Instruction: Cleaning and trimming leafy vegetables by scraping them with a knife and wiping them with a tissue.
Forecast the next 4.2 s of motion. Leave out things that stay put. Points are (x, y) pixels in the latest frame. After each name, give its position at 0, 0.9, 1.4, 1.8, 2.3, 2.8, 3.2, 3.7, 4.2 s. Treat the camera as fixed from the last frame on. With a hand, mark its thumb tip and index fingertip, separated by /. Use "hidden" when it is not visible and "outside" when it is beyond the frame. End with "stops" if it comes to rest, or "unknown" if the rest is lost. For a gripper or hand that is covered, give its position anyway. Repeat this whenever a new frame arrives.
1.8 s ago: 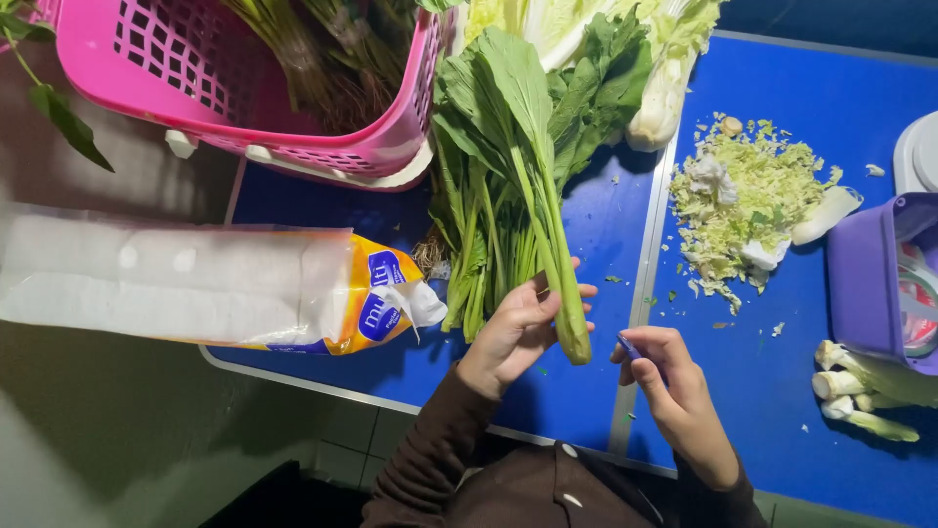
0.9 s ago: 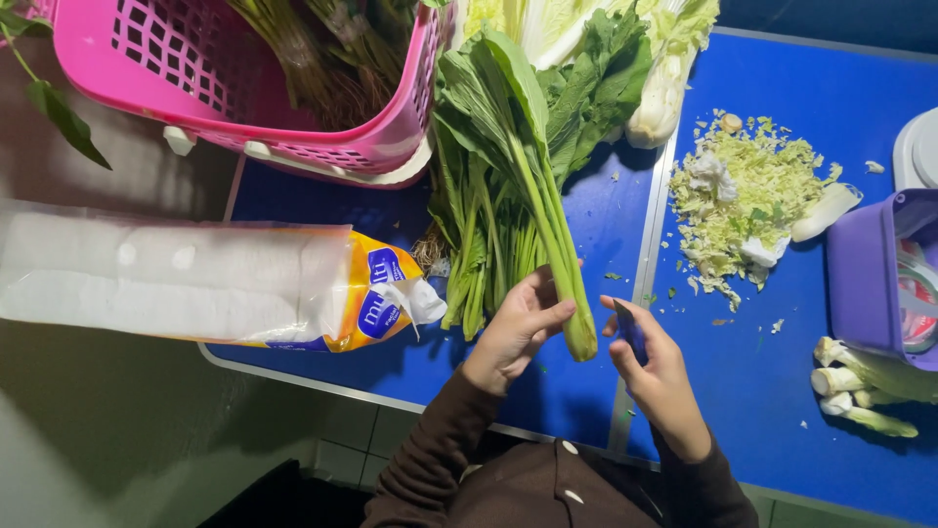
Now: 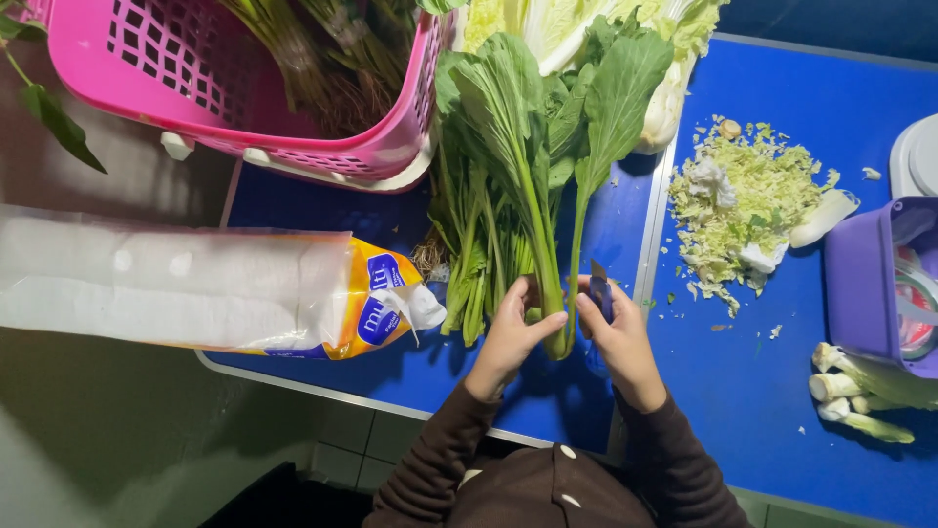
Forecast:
small blue-handled knife: (601, 295) (601, 301) (608, 316) (620, 345) (589, 331) (627, 317) (639, 317) (617, 295) (628, 297)
large thick-stemmed mustard green: (545, 191) (543, 193) (520, 206) (508, 219) (514, 215) (568, 225) (581, 237) (577, 242) (575, 241)
left hand: (572, 315)/(557, 284) (557, 298)/(560, 278) (536, 290)/(544, 276) (534, 299)/(557, 278) (511, 285)/(543, 288) (546, 315)/(562, 309) (557, 323)/(577, 315) (560, 322)/(569, 313) (552, 320)/(568, 311)
right hand: (580, 294)/(571, 284) (566, 304)/(573, 286) (596, 312)/(586, 276) (641, 319)/(601, 284) (598, 333)/(565, 306) (637, 318)/(615, 285) (663, 294)/(637, 251) (619, 298)/(611, 259) (636, 285)/(631, 243)

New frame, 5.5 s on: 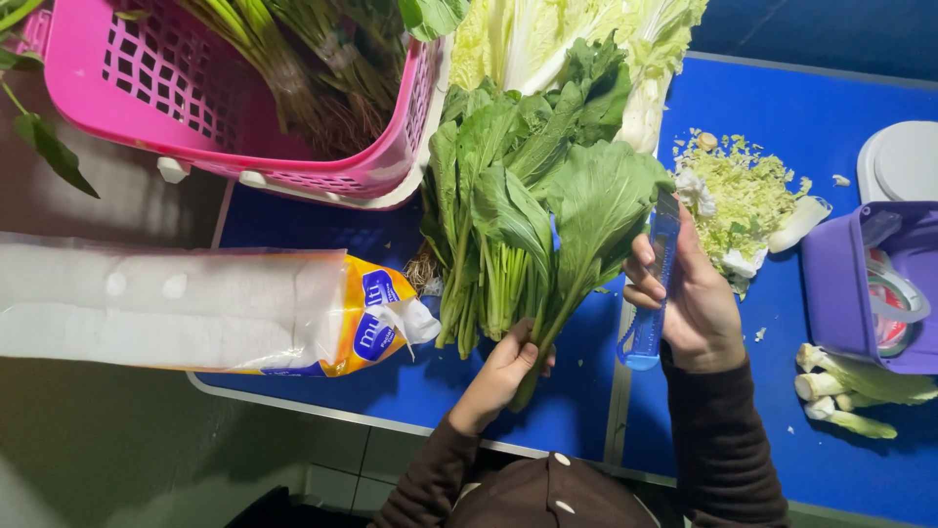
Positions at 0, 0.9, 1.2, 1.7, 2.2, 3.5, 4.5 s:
small blue-handled knife: (652, 282) (751, 250) (730, 291) (677, 346) (687, 353) (616, 273) (558, 329)
large thick-stemmed mustard green: (575, 261) (568, 261) (613, 245) (654, 230) (688, 11) (600, 29) (600, 29)
left hand: (537, 339)/(554, 335) (532, 343)/(547, 324) (562, 348)/(566, 310) (624, 337)/(619, 270) (682, 93)/(653, 10) (515, 300)/(492, 261) (512, 310)/(492, 270)
right hand: (685, 224)/(663, 185) (759, 239)/(751, 226) (738, 280)/(743, 271) (685, 305)/(664, 289) (692, 312)/(676, 299) (584, 275)/(587, 252) (531, 336)/(537, 300)

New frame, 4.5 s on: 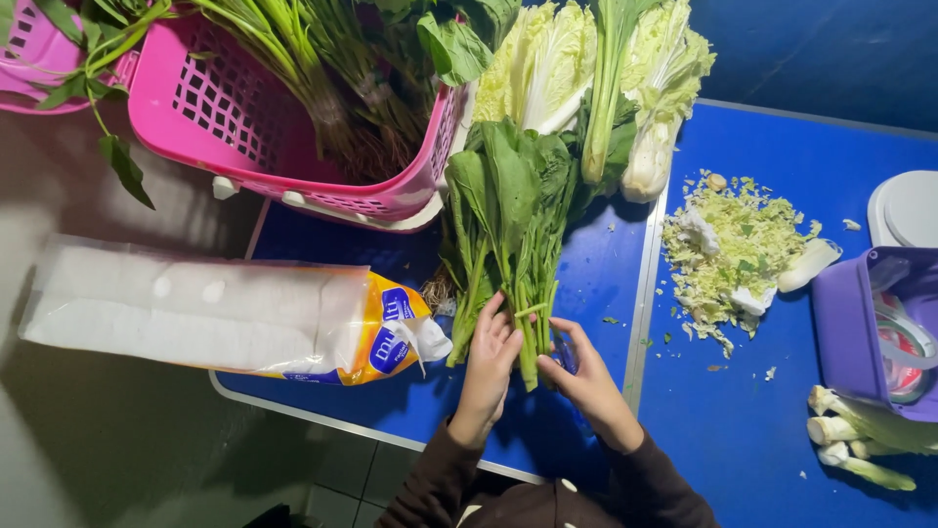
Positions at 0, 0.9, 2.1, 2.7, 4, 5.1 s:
small blue-handled knife: (564, 352) (624, 410) (630, 387) (641, 378) (630, 412) (650, 411)
slender broad-leafed mustard green: (516, 249) (542, 306) (615, 260) (599, 259) (617, 276) (554, 267)
thin leafless stem piece: hidden hidden hidden hidden (607, 354) (603, 320)
left hand: (521, 331)/(504, 292) (459, 310)/(439, 272) (592, 356)/(574, 309) (572, 354)/(585, 330) (591, 370)/(585, 344) (599, 341)/(581, 315)
right hand: (538, 358)/(546, 324) (605, 421)/(584, 376) (598, 386)/(615, 333) (631, 381)/(622, 330) (627, 386)/(618, 348) (663, 399)/(649, 347)

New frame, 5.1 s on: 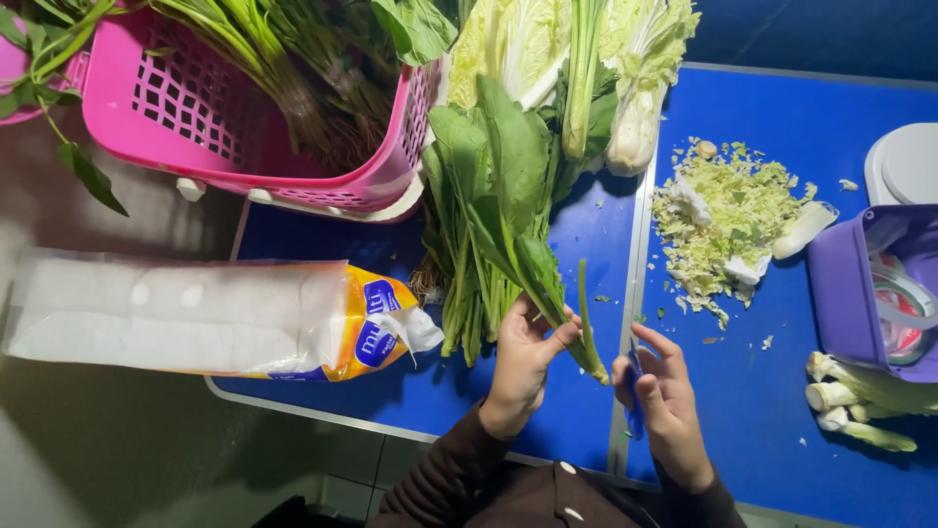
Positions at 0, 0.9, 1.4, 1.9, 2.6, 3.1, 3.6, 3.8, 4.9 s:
small blue-handled knife: (633, 390) (632, 378) (629, 372) (620, 365) (622, 358) (618, 367) (614, 376) (612, 380) (551, 336)
slender broad-leafed mustard green: (531, 249) (460, 301) (455, 305) (499, 292) (571, 297) (630, 286) (628, 275) (630, 266) (475, 224)
thin leafless stem piece: (583, 301) (632, 309) (628, 310) (642, 314) hidden hidden (638, 334) (643, 333) (548, 304)
left hand: (579, 323)/(561, 297) (611, 339)/(591, 331) (607, 339)/(590, 333) (610, 335)/(617, 333) (601, 351)/(617, 327) (592, 342)/(609, 343) (589, 346)/(617, 346) (594, 352)/(610, 358) (532, 316)/(534, 292)
right hand: (645, 378)/(632, 326) (626, 386)/(641, 330) (623, 381)/(632, 330) (621, 371)/(612, 328) (619, 366)/(608, 334) (609, 373)/(604, 352) (609, 384)/(596, 363) (607, 388)/(587, 364) (553, 352)/(562, 339)

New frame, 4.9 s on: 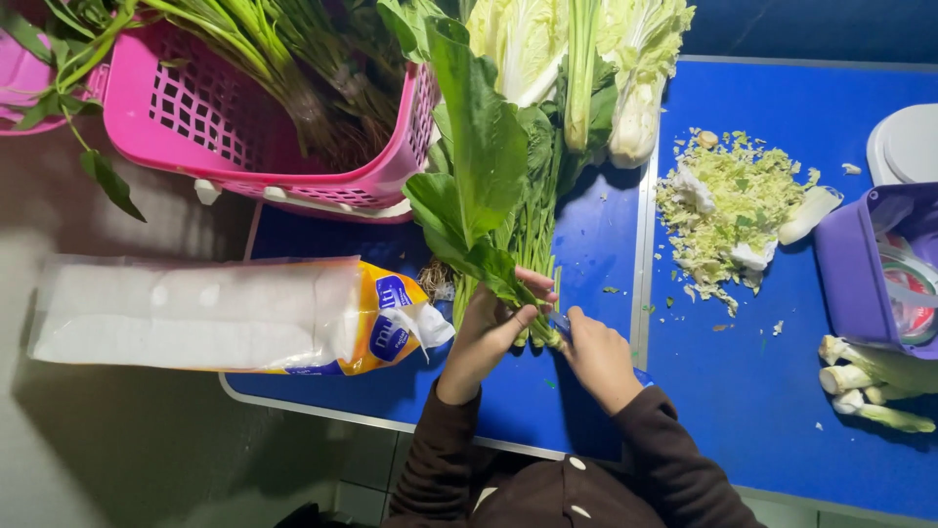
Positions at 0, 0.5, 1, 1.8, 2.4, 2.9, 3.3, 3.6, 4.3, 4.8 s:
small blue-handled knife: (561, 326) (710, 276) (609, 328) (604, 314) (605, 320) (606, 325) (611, 324) (602, 358) (596, 336) (590, 333)
slender broad-leafed mustard green: (484, 213) (402, 237) (419, 269) (436, 273) (434, 285) (428, 304) (417, 344) (414, 325) (396, 373) (393, 371)
thin leafless stem piece: (557, 293) (683, 233) (707, 179) stops
left hand: (543, 300)/(543, 277) (529, 294)/(524, 256) (543, 283)/(503, 280) (556, 278)/(554, 285) (585, 305)/(557, 289) (587, 307)/(560, 298) (590, 313)/(566, 306) (580, 303)/(554, 296) (565, 301)/(537, 299) (564, 300)/(533, 297)
right hand: (563, 342)/(572, 329) (688, 280)/(690, 281) (610, 334)/(622, 284) (599, 321)/(614, 288) (599, 333)/(608, 287) (600, 334)/(609, 292) (610, 332)/(609, 288) (580, 364)/(601, 324) (593, 375)/(602, 326) (584, 379)/(601, 339)

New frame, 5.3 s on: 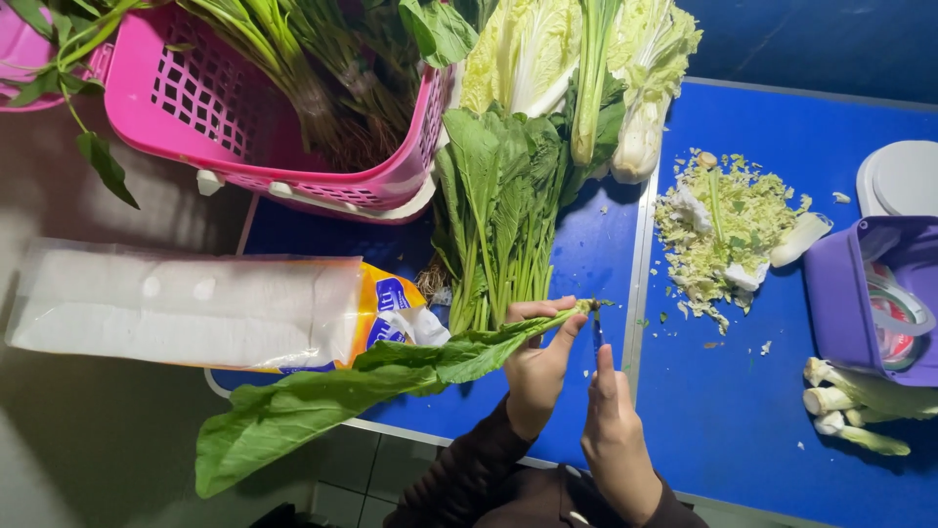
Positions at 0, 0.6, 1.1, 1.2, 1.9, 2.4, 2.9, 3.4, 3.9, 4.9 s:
small blue-handled knife: (598, 337) (607, 342) (588, 336) (591, 337) (607, 336) (602, 339) (604, 340) (607, 345) (607, 350) (617, 340)
slender broad-leafed mustard green: (403, 374) (396, 342) (392, 348) (392, 346) (434, 297) (471, 277) (463, 276) (469, 272) (460, 288) (463, 326)
left hand: (581, 317)/(557, 315) (557, 301)/(531, 299) (567, 311)/(535, 311) (568, 314)/(540, 311) (585, 312)/(563, 309) (572, 296)/(555, 298) (580, 294)/(570, 296) (584, 304)/(576, 307) (580, 305)/(560, 303) (600, 320)/(581, 324)
right hand: (593, 397)/(605, 351) (595, 402)/(615, 358) (583, 399)/(597, 357) (587, 400)/(601, 353) (601, 380)/(612, 356) (601, 387)/(607, 362) (612, 387)/(608, 359) (617, 401)/(611, 366) (602, 410)/(616, 369) (609, 399)/(629, 349)

